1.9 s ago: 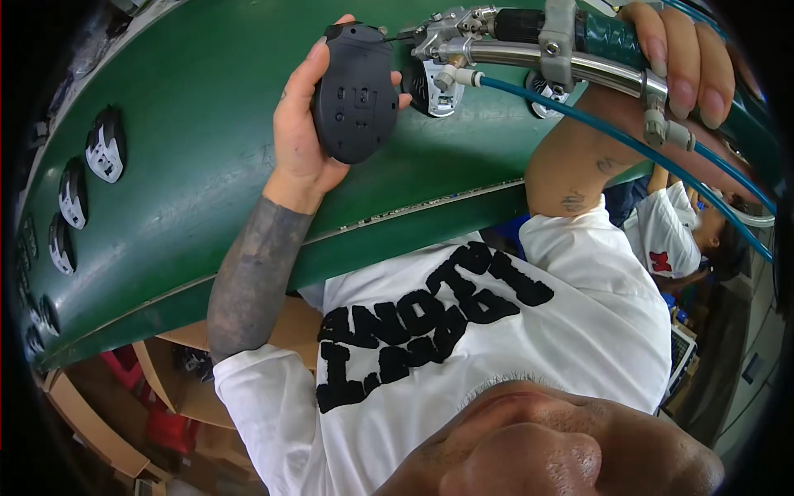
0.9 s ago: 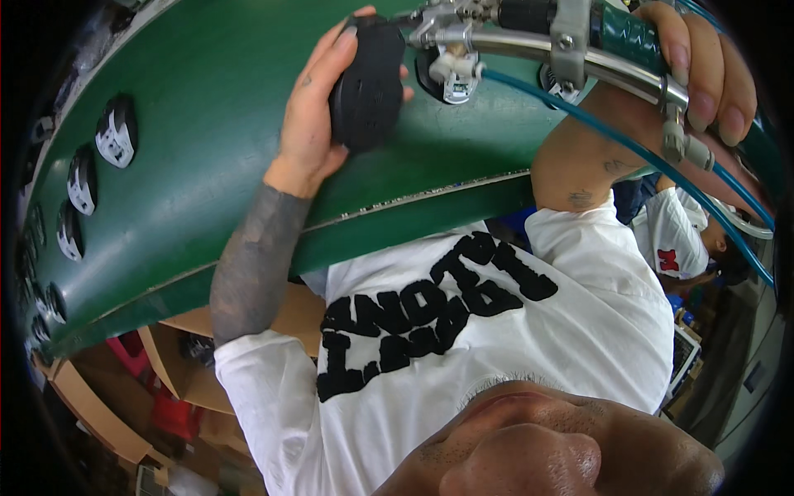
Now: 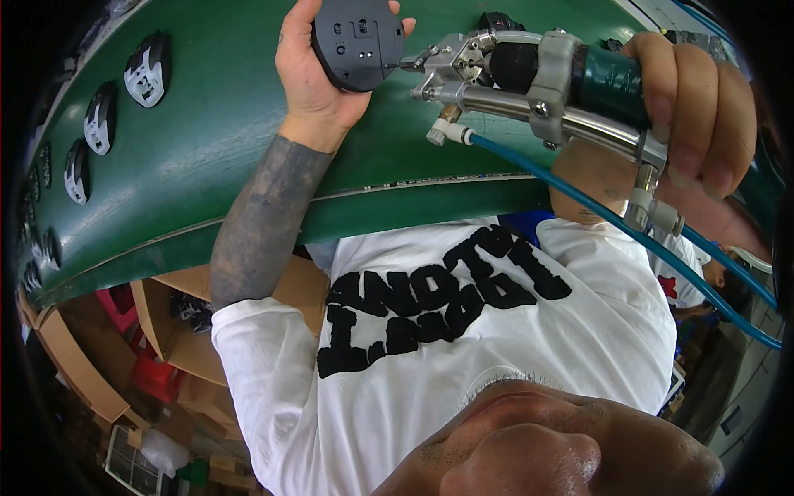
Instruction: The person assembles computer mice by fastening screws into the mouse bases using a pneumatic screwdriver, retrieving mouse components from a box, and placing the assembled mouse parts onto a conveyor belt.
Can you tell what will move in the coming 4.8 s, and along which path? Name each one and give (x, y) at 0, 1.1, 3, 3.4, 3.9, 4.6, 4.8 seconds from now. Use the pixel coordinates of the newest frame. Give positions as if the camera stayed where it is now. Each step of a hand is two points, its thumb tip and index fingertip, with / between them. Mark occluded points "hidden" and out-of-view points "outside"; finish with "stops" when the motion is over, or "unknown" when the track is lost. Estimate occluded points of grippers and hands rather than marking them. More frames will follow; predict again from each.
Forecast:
pneumatic screwdriver: (589, 82) (588, 106) (711, 112) (710, 101) (724, 111) (639, 47) (646, 47)
black and silver mouse: (357, 35) (376, 49) outside outside (495, 17) stops
black and silver mouse: (146, 69) (146, 69) (146, 69) (146, 69) (173, 32) (390, 32) (388, 31)
left hand: outside outside (435, 21)/outside (398, 15)/outside (204, 17)/(167, 14) outside outside
right hand: (730, 227)/(721, 193) (745, 220)/(737, 198) unknown

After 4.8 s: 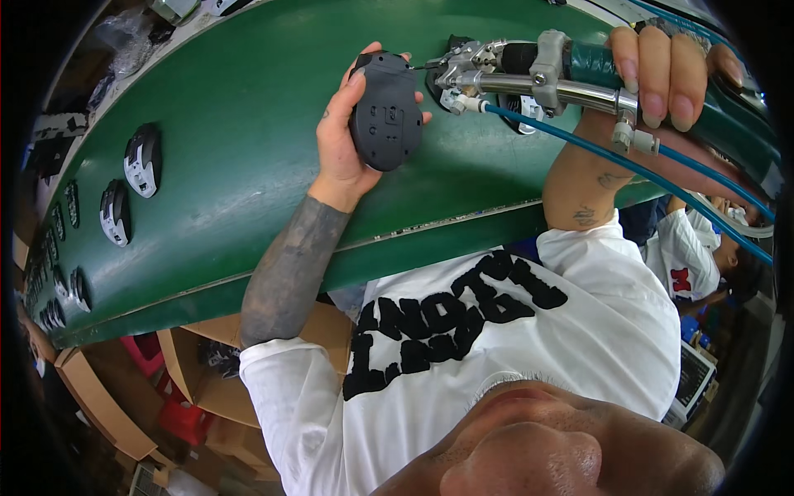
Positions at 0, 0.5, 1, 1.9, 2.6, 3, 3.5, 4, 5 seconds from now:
pneumatic screwdriver: (583, 67) (584, 70) (619, 79) (612, 79) (622, 106) (567, 118) (563, 124) (591, 142) (578, 114)
black and silver mouse: (385, 110) (389, 114) (390, 111) (402, 122) (348, 93) (346, 100) (348, 102) (358, 104) (448, 36)
left hand: (356, 74)/(381, 48) (360, 76)/(387, 47) (354, 69)/(382, 48) (375, 77)/(404, 55) (314, 59)/(336, 32) (306, 62)/(324, 25) (308, 62)/(325, 27) (324, 58)/(340, 33) (278, 56)/(219, 37)
right hand: (712, 118)/(696, 61) (716, 154)/(709, 90) (725, 192)/(720, 137) (721, 212)/(730, 123) (727, 232)/(739, 166) (717, 232)/(739, 173) (726, 240)/(751, 177) (729, 297)/(719, 254) (703, 164)/(700, 151)

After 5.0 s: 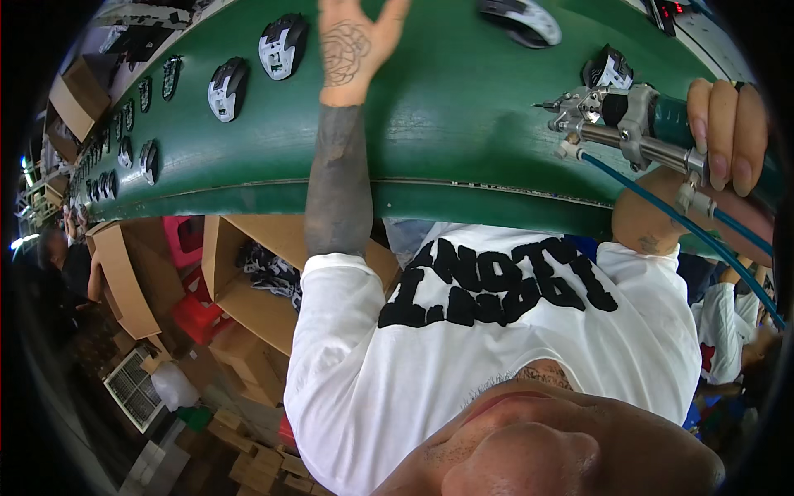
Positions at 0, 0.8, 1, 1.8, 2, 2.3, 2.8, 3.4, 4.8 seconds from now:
pneumatic screwdriver: (664, 122) (678, 74) (687, 78) (705, 93) (692, 85) (684, 78) (675, 106) (638, 98) (643, 95)
black and silver mouse: (283, 46) (497, 64) (507, 68) (497, 64) (512, 77) (516, 82) (452, 34) (461, 44) (427, 24)
left hand: outside (456, 18)/(492, 12) (456, 22)/(499, 15) (460, 22)/(491, 16) (478, 31)/(515, 29) (487, 36)/(522, 32) outside (422, 4)/outside (455, 38)/outside

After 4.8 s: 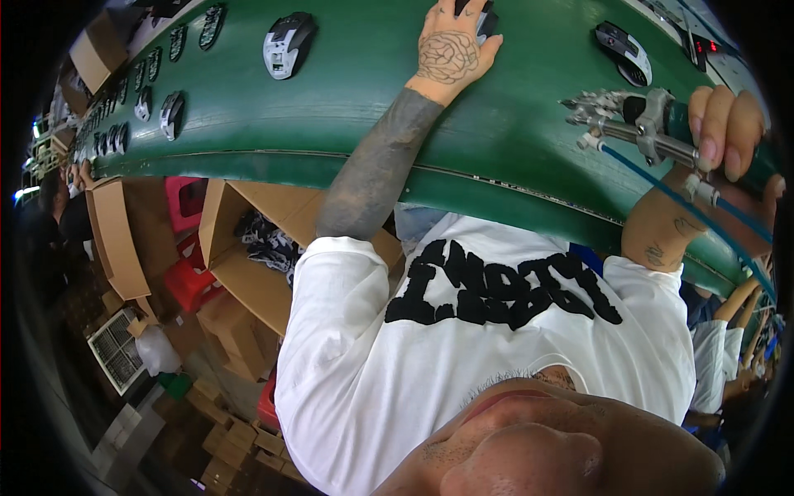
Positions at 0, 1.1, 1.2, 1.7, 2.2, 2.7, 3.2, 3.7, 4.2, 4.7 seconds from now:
pneumatic screwdriver: (676, 122) (722, 119) (719, 112) (708, 104) (722, 128) (719, 120) (733, 125) (733, 129) (723, 116) (715, 114)
black and silver mouse: (475, 17) (662, 121) stops
black and silver mouse: (288, 46) (529, 38) (537, 60) (540, 72) (543, 80) (546, 85) (540, 86) (544, 94) (542, 81) (545, 92)
left hand: (497, 37)/outside (495, 0)/outside (511, 19)/(529, 10) (519, 34)/(544, 20) (528, 36)/(549, 28) (537, 45)/(563, 39) (525, 64)/(577, 39) (548, 91)/(581, 42) (533, 37)/(558, 33) (542, 48)/(567, 44)

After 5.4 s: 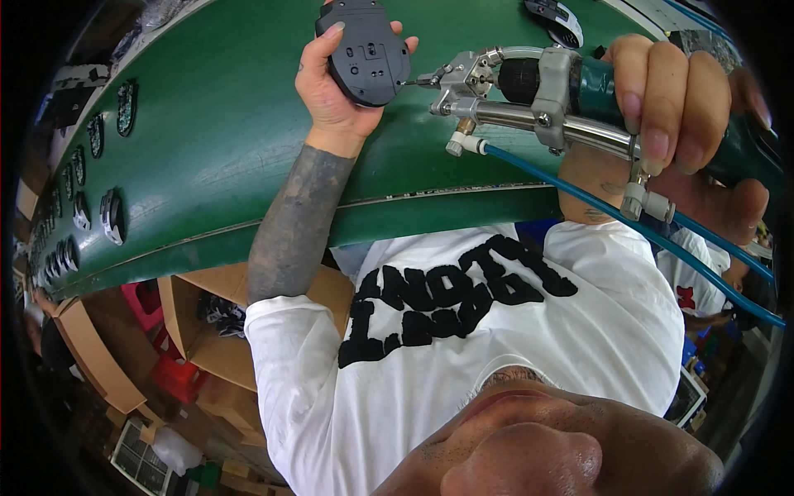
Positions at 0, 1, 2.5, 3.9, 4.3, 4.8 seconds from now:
pneumatic screwdriver: (589, 89) (588, 105) (624, 50) (657, 74) (651, 68) (631, 49)
black and silver mouse: (363, 51) (390, 56) (531, 46) stops
black and silver mouse top shell: (112, 216) (112, 216) (117, 207) (143, 88) (156, 88) (194, 131)
mouse base with circuit board: (127, 107) (127, 107) (127, 107) (127, 107) (151, 94) (190, 139)
left hand: (329, 27)/(350, 2) (365, 27)/outside (131, 212)/(106, 216) (162, 84)/(132, 85) (171, 73)/(148, 81) (119, 168)/(112, 165)
right hand: (744, 250)/(734, 163) (701, 267)/(671, 178) (658, 83)/(642, 53) (562, 102)/(628, 85) (567, 92)/(633, 77) (559, 79)/(625, 63)

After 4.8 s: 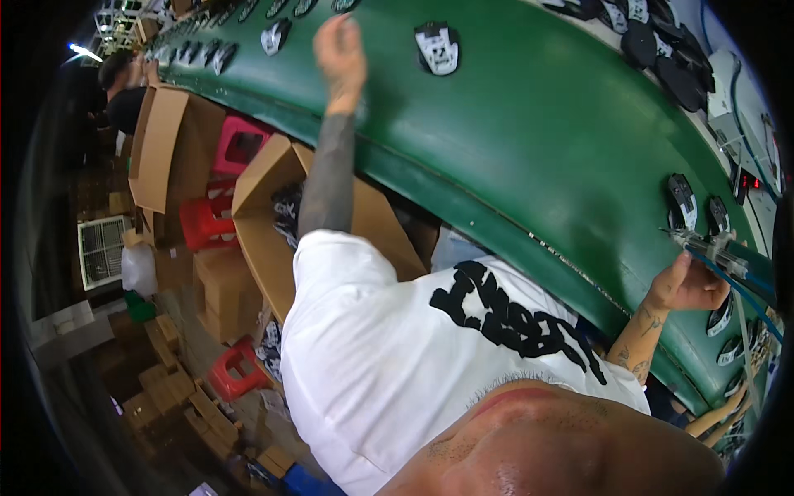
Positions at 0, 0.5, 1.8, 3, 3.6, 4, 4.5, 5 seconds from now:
pneumatic screwdriver: (738, 260) (736, 226) (733, 219) (729, 205) (741, 247) (735, 272) stops
bunch of mouse top shells: hidden hidden hidden (359, 214) (330, 232) (273, 121) (359, 35) (367, 34)
left hand: (353, 26)/(347, 18) (371, 265)/(342, 268) (382, 219)/(363, 218) (369, 208)/(360, 216) (335, 233)/(335, 240) (240, 127)/(254, 118) (285, 45)/(294, 55) (370, 23)/(362, 8)
right hand: (689, 249)/(730, 266) (746, 242)/(768, 252) (738, 221)/(763, 239) (727, 188)/(758, 210) (739, 246)/(757, 269) (720, 269)/(740, 288) (708, 275)/(733, 297) (708, 270)/(733, 291)

